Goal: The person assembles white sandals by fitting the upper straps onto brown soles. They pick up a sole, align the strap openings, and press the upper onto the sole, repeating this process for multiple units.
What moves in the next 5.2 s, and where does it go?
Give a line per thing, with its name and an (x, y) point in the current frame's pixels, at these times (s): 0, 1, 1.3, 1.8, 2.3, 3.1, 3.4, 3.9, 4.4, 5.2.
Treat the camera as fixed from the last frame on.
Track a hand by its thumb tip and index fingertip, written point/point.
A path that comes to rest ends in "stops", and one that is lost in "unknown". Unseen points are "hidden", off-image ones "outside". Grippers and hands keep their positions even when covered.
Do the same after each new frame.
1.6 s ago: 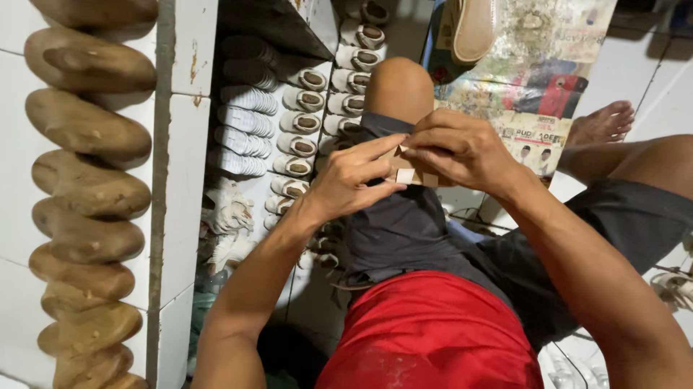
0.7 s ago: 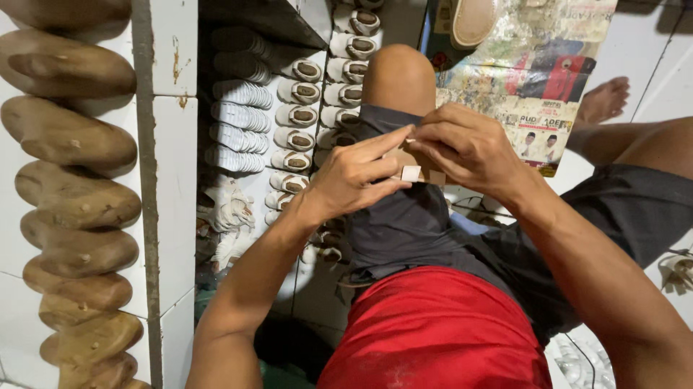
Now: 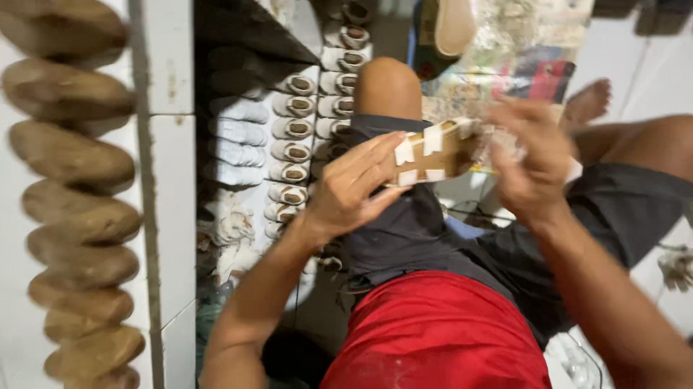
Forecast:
white strapped sandal on a wooden last: (435, 153) (509, 125) (493, 147) (466, 234) (456, 246) (489, 249) (469, 194) (476, 191) (473, 250) (281, 274)
left hand: (401, 187)/(394, 166) (483, 177)/(476, 104) (474, 171)/(475, 111) (458, 230)/(464, 200) (447, 222)/(458, 211) (487, 261)/(496, 230) (440, 137)/(501, 134) (456, 138)/(515, 157) (448, 275)/(485, 208) (266, 275)/(272, 263)
right hand: (492, 137)/(485, 102) (494, 174)/(500, 130) (496, 180)/(495, 134) (521, 212)/(478, 194) (490, 222)/(458, 204) (502, 257)/(508, 236) (486, 258)/(502, 244) (499, 233)/(481, 244) (495, 245)/(497, 262) (467, 141)/(471, 161)

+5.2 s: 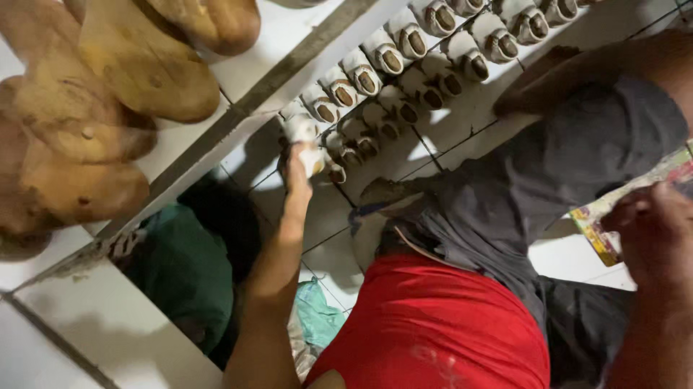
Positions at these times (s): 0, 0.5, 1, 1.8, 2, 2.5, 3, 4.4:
white strapped sandal on a wooden last: (306, 149) (304, 176) hidden hidden hidden hidden hidden hidden
glossy brown wooden shoe last: hidden hidden hidden hidden hidden hidden outside (676, 251)
glossy brown wooden shoe last: hidden hidden hidden hidden hidden hidden outside (646, 186)
left hand: (293, 138)/(305, 131) (316, 165)/(310, 164) (388, 100)/(382, 80) unknown

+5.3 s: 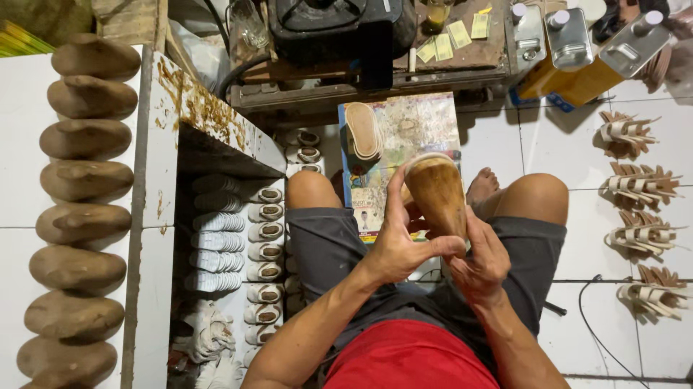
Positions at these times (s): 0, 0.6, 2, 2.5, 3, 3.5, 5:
glossy brown wooden shoe last: (437, 199) (428, 293) (484, 255) (532, 252) (377, 242) (417, 235) (437, 184)
tan sole with white rim: (432, 158) (445, 278) (454, 268) (528, 253) (388, 234) (416, 207) (431, 144)
bunch of white sandal uppers: (653, 295) (653, 295) (675, 318) outside (415, 128) stops
left hand: (456, 246)/(409, 162) (424, 318)/(423, 225) (515, 251)/(465, 203) (532, 263)/(512, 209) (374, 253)/(362, 211) (429, 263)/(414, 200) (457, 234)/(411, 147)
right hand: (442, 234)/(468, 205) (459, 271)/(423, 242) (663, 298)/outside (688, 277)/(678, 263) (440, 129)/(420, 129) (418, 141)/(419, 120) (439, 221)/(472, 194)

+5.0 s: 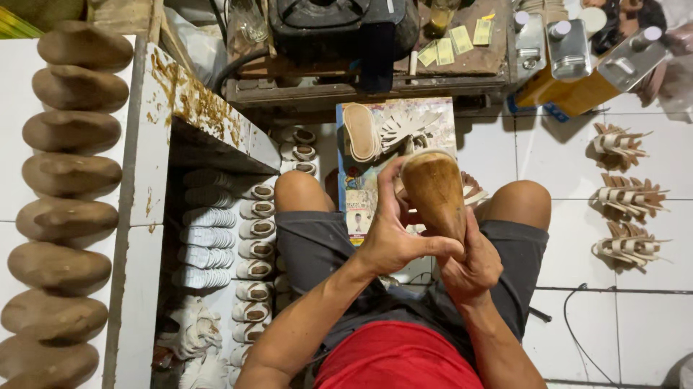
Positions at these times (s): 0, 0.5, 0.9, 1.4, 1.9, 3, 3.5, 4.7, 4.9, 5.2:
glossy brown wooden shoe last: (435, 197) (443, 201) (480, 305) (487, 303) (439, 216) (385, 243) (392, 239) (406, 303) (404, 322) (405, 357)
tan sole with white rim: (430, 155) (439, 161) (494, 261) (503, 259) (434, 171) hidden hidden hidden hidden hidden
white sandal upper with splayed straps: (472, 190) (483, 201) (503, 344) (508, 345) hidden (385, 216) (394, 208) (413, 285) (412, 301) (411, 338)
left hand: (454, 251)/(410, 158) (456, 262)/(420, 158) (461, 370)/(487, 252) (485, 365)/(489, 243) (459, 281)/(416, 177) (405, 234)/(394, 204) (412, 245)/(414, 226) (414, 336)/(410, 262) (414, 359)/(417, 291) outside/(412, 320)
right hand: (435, 233)/(470, 209) (446, 249)/(474, 216) (535, 294)/(450, 261) (528, 281)/(467, 243) (434, 251)/(477, 224) (407, 260)/(413, 248) (410, 253)/(422, 252) (425, 294)/(432, 295) (423, 313)/(429, 311) (421, 353)/(434, 326)

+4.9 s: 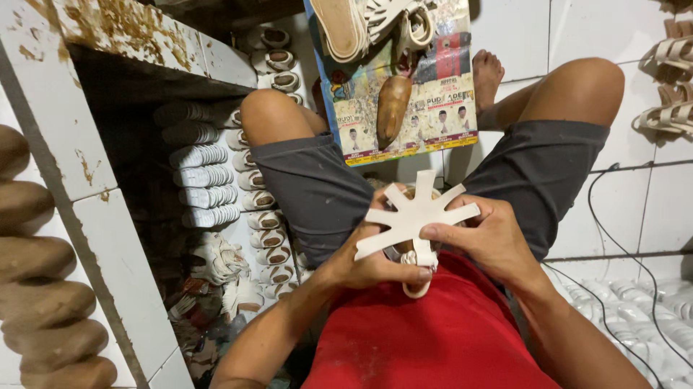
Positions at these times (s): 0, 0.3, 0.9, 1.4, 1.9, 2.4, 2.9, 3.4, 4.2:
glossy brown wooden shoe last: (412, 243) (414, 282) (411, 287) (416, 287) (415, 289) (413, 290) (412, 292) (413, 287) (390, 296)
white sandal upper with splayed straps: (418, 220) (419, 262) (410, 266) (414, 260) (414, 265) (412, 264) (412, 266) (412, 263) (377, 276)
left hand: (424, 280)/(424, 208) (425, 331)/(419, 244) (389, 329)/(401, 241) (405, 277)/(399, 242) (407, 288)/(398, 245) (405, 281)/(401, 241) (403, 284)/(398, 242) (405, 281)/(398, 238) (371, 292)/(357, 247)
right hand: (432, 231)/(439, 227) (431, 274)/(445, 244) (416, 278)/(415, 254) (423, 273)/(410, 239) (422, 281)/(411, 244) (421, 278)/(410, 242) (420, 282)/(408, 238) (421, 279)/(408, 232) (421, 273)/(413, 275)

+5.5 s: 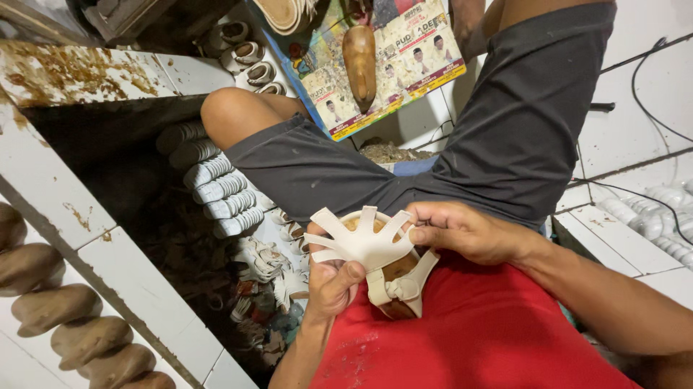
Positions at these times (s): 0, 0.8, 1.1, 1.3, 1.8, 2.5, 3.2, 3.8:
glossy brown wooden shoe last: (387, 265) (388, 268) (411, 251) (412, 263) (454, 247) (419, 230) (401, 217) (449, 234)
tan sole with white rim: (374, 216) hidden hidden hidden (454, 185) hidden hidden (450, 187)
white sandal upper with splayed straps: (370, 247) (370, 258) (404, 225) (413, 235) (468, 219) (423, 197) (398, 189) (462, 215)
left hand: (356, 267)/(337, 221) (381, 280)/(374, 234) (395, 252)/(388, 203) (392, 262)/(395, 211) (416, 229)/(422, 220) (389, 210)/(400, 196) (374, 205)/(379, 184) (417, 211)/(424, 211)
right hand: (414, 235)/(401, 242) (408, 249)/(357, 171) (422, 235)/(409, 201) (436, 240)/(418, 210) (498, 216)/(464, 179) (437, 206)/(415, 172) (411, 195)/(388, 165) (491, 210)/(465, 189)

